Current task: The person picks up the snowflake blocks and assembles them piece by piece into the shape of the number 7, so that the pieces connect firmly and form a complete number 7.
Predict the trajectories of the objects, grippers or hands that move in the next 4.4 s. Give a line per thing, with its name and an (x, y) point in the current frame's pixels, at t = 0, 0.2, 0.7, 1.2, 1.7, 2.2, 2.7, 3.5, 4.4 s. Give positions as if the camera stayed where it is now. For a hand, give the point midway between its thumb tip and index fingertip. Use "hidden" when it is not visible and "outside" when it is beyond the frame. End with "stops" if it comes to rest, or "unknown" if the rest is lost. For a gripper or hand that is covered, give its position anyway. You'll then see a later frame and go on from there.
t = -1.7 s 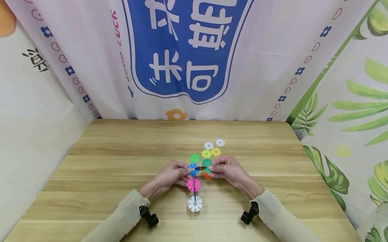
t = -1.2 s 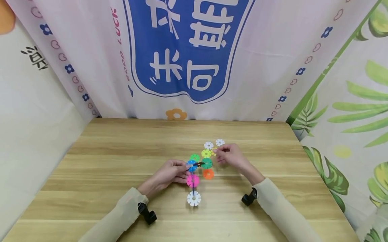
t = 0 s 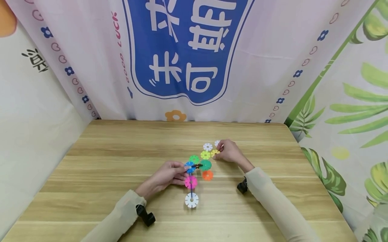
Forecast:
golden yellow snowflake block: (215, 153) (218, 156) (215, 157) (214, 163) (212, 164) (211, 162) stops
right hand: (211, 155) (213, 155) (213, 155) (212, 163) (210, 166) (209, 167) (207, 169) (217, 144) (216, 144)

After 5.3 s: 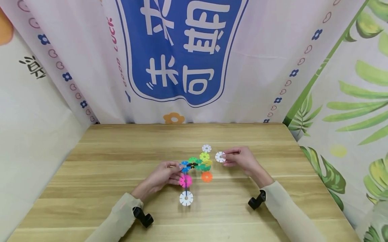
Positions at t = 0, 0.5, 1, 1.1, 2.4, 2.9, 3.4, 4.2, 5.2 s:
multicolored snowflake block assembly: (185, 167) (186, 168) (185, 168) (185, 168) (185, 167) (176, 164) (174, 163) (178, 163) (179, 164)
golden yellow snowflake block: (207, 163) (209, 163) (208, 162) (208, 163) (206, 164) (197, 158) (196, 157) (200, 158) (201, 159)
white snowflake block: (220, 157) (220, 160) (218, 161) (218, 161) (214, 164) (204, 158) (204, 158) (206, 158) (208, 160)
orange snowflake block: (207, 177) (207, 177) (207, 177) (207, 177) (207, 177) (207, 177) (206, 178) (209, 177) (219, 158)
left hand: (178, 169) (179, 170) (179, 170) (179, 170) (178, 169) (169, 166) (168, 165) (171, 164) (173, 165)
right hand: (218, 155) (217, 159) (215, 160) (214, 161) (210, 164) (205, 169) (202, 179) (206, 175) (215, 160)

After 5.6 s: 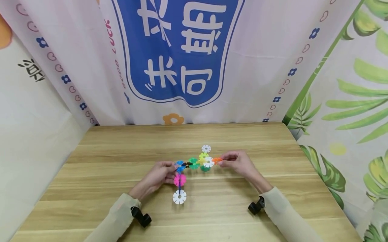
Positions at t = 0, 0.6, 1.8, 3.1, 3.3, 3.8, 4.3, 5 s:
multicolored snowflake block assembly: (180, 167) (180, 166) (179, 150) (175, 145) (176, 145) (174, 143) (171, 143) (175, 141)
golden yellow snowflake block: (201, 161) (201, 162) (192, 157) (184, 159) (184, 159) (183, 158) (181, 157) (186, 155)
white snowflake block: (209, 162) (209, 163) (197, 161) (188, 165) (188, 166) (187, 165) (186, 163) (190, 161)
orange snowflake block: (217, 160) (216, 161) (203, 163) (192, 171) (192, 173) (190, 172) (190, 169) (194, 167)
white snowflake block: (206, 149) (206, 149) (206, 149) (206, 149) (206, 149) (205, 148) (207, 146) (211, 166)
left hand: (174, 168) (173, 168) (187, 162) (177, 160) (176, 161) (175, 160) (174, 160) (178, 158)
right hand: (214, 163) (213, 164) (200, 167) (205, 148) (203, 147) (203, 149) (206, 146) (208, 166)

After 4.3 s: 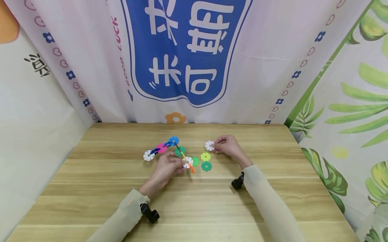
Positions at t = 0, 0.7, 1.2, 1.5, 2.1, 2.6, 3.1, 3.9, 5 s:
multicolored snowflake block assembly: (173, 142) (178, 140) (175, 138) (175, 138) (174, 139) (173, 139) (173, 132) (170, 135) (171, 135)
golden yellow snowflake block: (184, 156) (188, 154) (186, 153) (186, 152) (186, 154) (185, 154) (184, 149) (180, 150) (179, 150)
white snowflake block: (188, 162) (192, 160) (191, 158) (190, 158) (190, 160) (190, 159) (188, 156) (183, 156) (183, 156)
orange snowflake block: (192, 168) (196, 167) (196, 165) (195, 165) (195, 166) (195, 165) (192, 163) (187, 162) (187, 162)
white snowflake block: (210, 146) (213, 166) (203, 172) (202, 172) (201, 172) (199, 170) (196, 169) (190, 168) (190, 167)
right hand: (208, 146) (211, 166) (200, 173) (199, 173) (197, 173) (196, 172) (193, 169) (198, 153) (202, 152)

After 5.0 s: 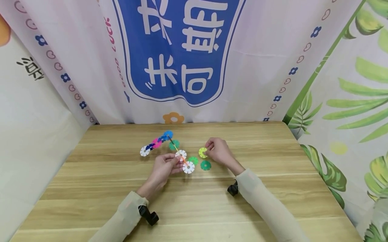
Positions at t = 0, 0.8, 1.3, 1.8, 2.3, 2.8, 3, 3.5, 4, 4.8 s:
multicolored snowflake block assembly: (168, 136) (161, 136) (162, 137) (158, 136) (155, 139) (154, 140) (155, 141) (151, 138) stops
golden yellow snowflake block: (177, 150) (173, 148) (174, 148) (172, 147) (171, 149) (170, 149) (170, 151) (165, 147) stops
white snowflake block: (181, 156) (178, 154) (179, 154) (178, 153) (177, 154) (176, 154) (176, 156) (171, 152) stops
orange snowflake block: (185, 162) (183, 158) (184, 158) (183, 158) (182, 158) (182, 157) (182, 160) (177, 155) stops
white snowflake block: (189, 167) (188, 163) (189, 164) (188, 163) (188, 162) (188, 161) (187, 164) (182, 159) stops
lime yellow snowflake block: (203, 153) (200, 168) (198, 170) (195, 168) (194, 166) (194, 164) (193, 168) (189, 165) stops
left hand: (175, 157) (173, 156) (174, 156) (173, 156) (171, 158) (171, 158) (171, 159) (166, 155) stops
right hand: (200, 152) (197, 171) (194, 173) (191, 172) (191, 170) (191, 168) (189, 170) (201, 164) (199, 167) (202, 164)

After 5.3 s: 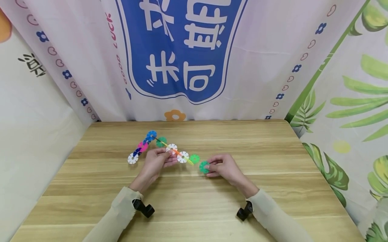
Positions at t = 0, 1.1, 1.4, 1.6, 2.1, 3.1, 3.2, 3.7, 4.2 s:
multicolored snowflake block assembly: (152, 136) (154, 137) (155, 136) (153, 136) (152, 137) (156, 128) (156, 129) (153, 129) (152, 130)
lime yellow snowflake block: (190, 162) (192, 164) (193, 164) (193, 164) (190, 163) (184, 167) stops
dark green snowflake block: (204, 167) (198, 169) (199, 170) (199, 169) (195, 168) (187, 173) stops
right hand: (201, 165) (194, 169) (195, 169) (195, 168) (193, 167) (190, 157) (189, 154) (189, 160) (191, 161)

